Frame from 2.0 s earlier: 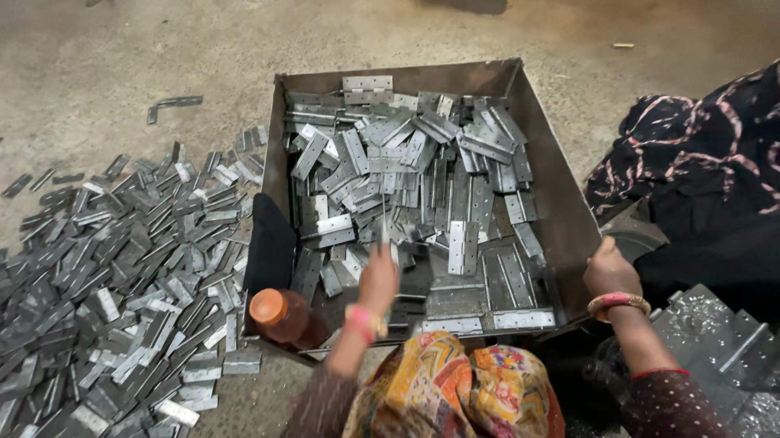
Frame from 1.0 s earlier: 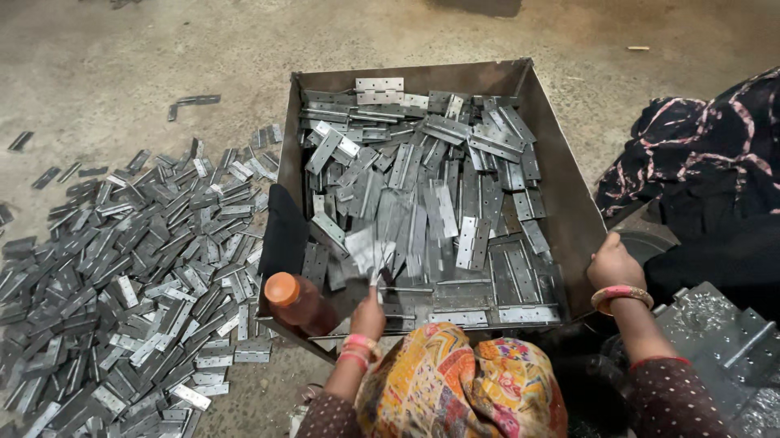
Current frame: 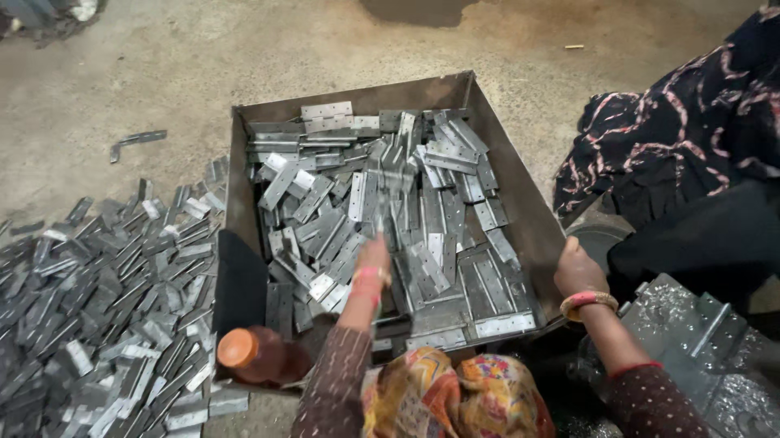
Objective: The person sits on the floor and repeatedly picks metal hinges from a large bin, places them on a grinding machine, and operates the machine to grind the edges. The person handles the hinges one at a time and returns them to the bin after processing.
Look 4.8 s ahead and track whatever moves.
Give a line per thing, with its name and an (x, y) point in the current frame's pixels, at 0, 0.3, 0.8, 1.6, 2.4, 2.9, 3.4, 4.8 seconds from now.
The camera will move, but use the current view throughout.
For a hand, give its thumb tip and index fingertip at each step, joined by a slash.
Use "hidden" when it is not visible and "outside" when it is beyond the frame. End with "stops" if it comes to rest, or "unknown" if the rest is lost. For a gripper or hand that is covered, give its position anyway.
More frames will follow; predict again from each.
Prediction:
steel butt hinge: (380, 223) (348, 285) (345, 275) (383, 256) (427, 284) (537, 241) (404, 217) (650, 345)
left hand: (382, 245)/(381, 239) (349, 301)/(348, 289) (357, 303)/(348, 286) (381, 280)/(381, 263) (430, 321)/(424, 295) (519, 204)/(535, 212) (405, 232)/(405, 217) (605, 364)/(609, 350)
right hand: (569, 262)/(571, 250) (565, 258)/(569, 245) (564, 259)/(569, 242) (563, 257)/(567, 242) (558, 257)/(561, 246) (556, 258)/(559, 248) (557, 266)/(564, 250) outside/(669, 434)

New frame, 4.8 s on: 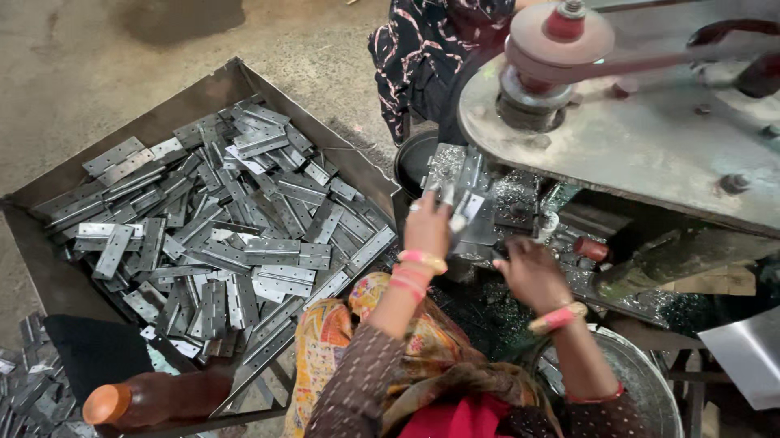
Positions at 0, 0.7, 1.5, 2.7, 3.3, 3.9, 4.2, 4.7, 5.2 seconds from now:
bent metal machine lever: (490, 255) (491, 264) (493, 285) (490, 289) (490, 282) (491, 284) (491, 284) (488, 278) (486, 290)
left hand: (446, 224)/(445, 213) (470, 234)/(463, 224) (475, 222)/(469, 219) (475, 208)/(471, 204) (473, 255)/(469, 251) (485, 218)/(478, 205) (453, 220)/(440, 199) (474, 234)/(464, 222) (464, 235)/(459, 227)
right hand: (496, 254)/(505, 244) (502, 293)/(518, 289) (494, 313)/(511, 312) (490, 316)/(507, 311) (500, 293)/(517, 276) (507, 289)/(521, 274) (507, 290)/(522, 274) (503, 296)/(518, 279) (484, 322)/(503, 297)

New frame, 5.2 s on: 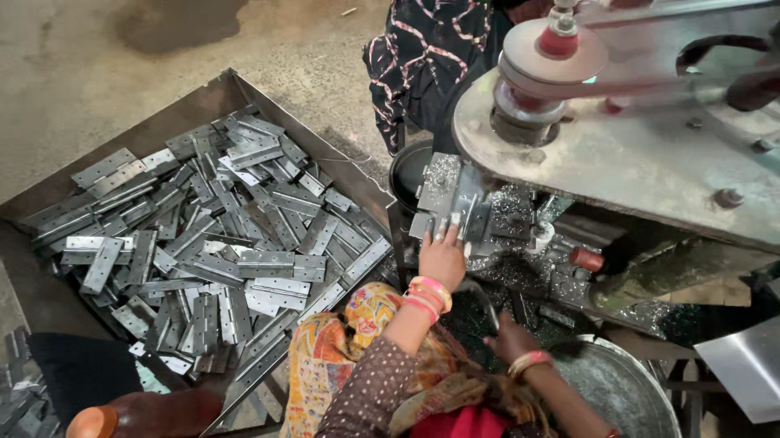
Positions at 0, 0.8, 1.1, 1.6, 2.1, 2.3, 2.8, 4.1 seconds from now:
steel butt hinge: (464, 212) (464, 206) (461, 210) (466, 208) (465, 199) (468, 201) (466, 192) hidden
bent metal machine lever: (484, 302) (483, 296) (480, 308) (480, 308) (484, 302) (484, 310) (488, 301) (512, 292)
left hand: (461, 247)/(456, 239) (461, 243)/(456, 233) (457, 250)/(451, 238) (468, 240)/(461, 231) (470, 224)/(463, 223) (468, 227)/(467, 224) (468, 223)/(463, 225) (284, 284)/(289, 275)
right hand: (482, 335)/(500, 309) (483, 326)/(498, 314) (476, 337)/(493, 323) (479, 335)/(496, 320) (482, 328)/(498, 318) (484, 336)/(498, 327) (487, 328)/(502, 320) (519, 323)/(537, 313)

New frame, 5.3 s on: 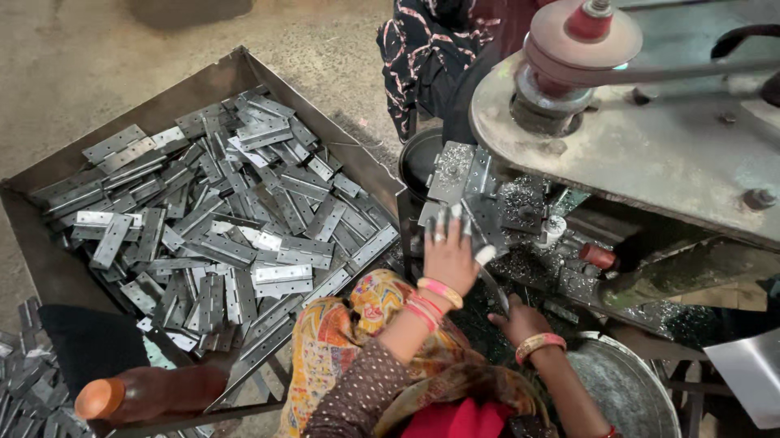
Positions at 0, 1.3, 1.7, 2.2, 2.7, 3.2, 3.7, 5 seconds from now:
steel butt hinge: (473, 224) (474, 205) (478, 193) (477, 188) (475, 184) (473, 179) (470, 238) (475, 208)
bent metal machine lever: (494, 290) (491, 308) (496, 302) (495, 288) (495, 296) (491, 303) (498, 283) (491, 290)
left hand: (478, 260)/(466, 234) (479, 244)/(472, 235) (487, 220)/(475, 214) (479, 227)/(478, 218) (478, 222)/(478, 214) (475, 213)/(474, 210) (471, 265)/(470, 253) (478, 244)/(468, 230)
right hand: (492, 317)/(511, 311) (488, 331)/(507, 318) (492, 324)/(509, 313) (490, 322)/(509, 306) (490, 324)/(510, 312) (487, 328)/(506, 315) (503, 292)/(523, 278) (500, 310)/(517, 293)

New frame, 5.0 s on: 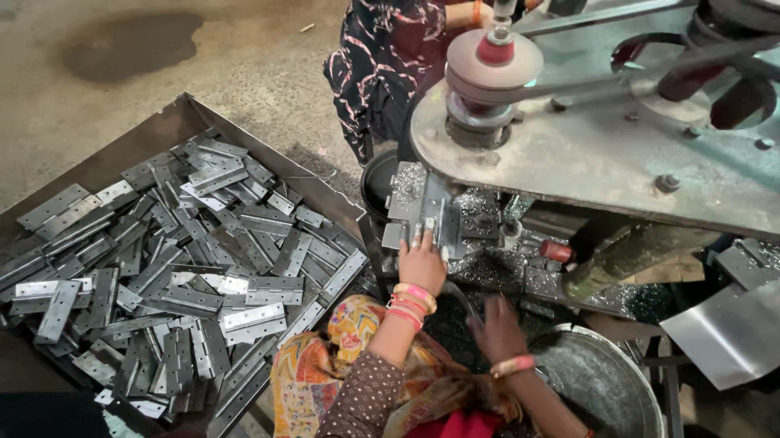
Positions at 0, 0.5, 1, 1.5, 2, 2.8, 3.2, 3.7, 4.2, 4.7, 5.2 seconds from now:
steel butt hinge: (436, 224) (435, 222) (434, 213) (435, 204) (434, 198) (253, 306) hidden hidden hidden hidden hidden
steel butt hinge: hidden hidden hidden hidden hidden hidden hidden hidden (237, 354) (282, 274) (439, 233)
bent metal machine lever: (463, 301) (465, 297) (467, 313) (469, 312) (467, 312) (482, 273) (486, 273) (483, 272) (484, 272) (466, 278) (464, 282)
left hand: (444, 258)/(433, 245) (441, 249)/(431, 247) (441, 250)/(434, 250) (447, 241)/(442, 242) (445, 228)/(442, 228) (276, 310)/(271, 298) (268, 307)/(271, 305) (230, 349)/(224, 331) (226, 365)/(224, 350) (279, 306)/(281, 287) (438, 268)/(432, 250)
right hand: (474, 319)/(488, 300) (465, 329)/(481, 306) (463, 336)/(480, 318) (464, 339)/(479, 319) (466, 334)/(482, 312) (495, 281)/(499, 267) (495, 279)/(502, 265) (496, 275)/(503, 265) (496, 275)/(504, 267) (480, 290)/(486, 282) (475, 295)/(481, 285)

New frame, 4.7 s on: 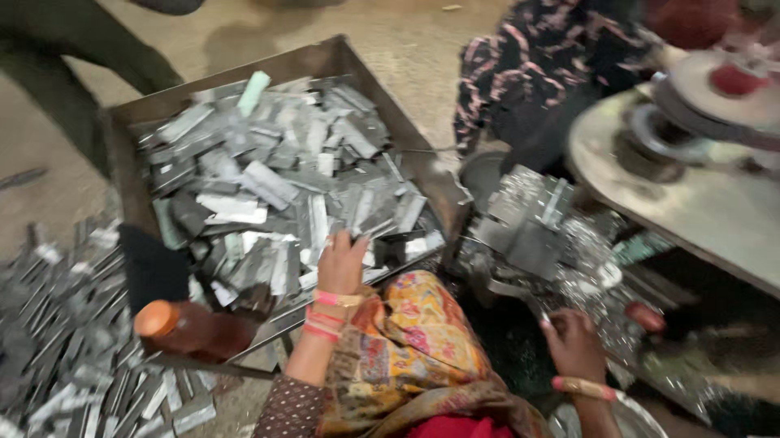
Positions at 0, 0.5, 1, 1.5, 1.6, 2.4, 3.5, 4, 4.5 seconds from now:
steel butt hinge: (369, 229) (529, 252) (533, 234) (534, 227) (535, 225) (541, 219) (539, 213) (537, 217) (538, 240)
bent metal machine lever: (535, 307) (533, 310) (529, 320) (532, 319) (532, 323) (524, 337) (526, 325) (530, 317) (535, 322)
left hand: (356, 257)/(365, 240) (514, 285)/(514, 265) (526, 269)/(521, 258) (527, 261)/(525, 254) (527, 259)/(526, 253) (537, 256)/(538, 239) (530, 242)/(530, 238) (528, 262)/(527, 256) (528, 280)/(530, 271)
right hand: (546, 325)/(555, 319) (540, 327)/(550, 320) (531, 343)/(555, 338) (520, 350)/(543, 337) (517, 349)/(539, 336) (507, 358)/(531, 351) (518, 352)/(538, 350) (537, 341)/(558, 331) (558, 326)/(582, 320)

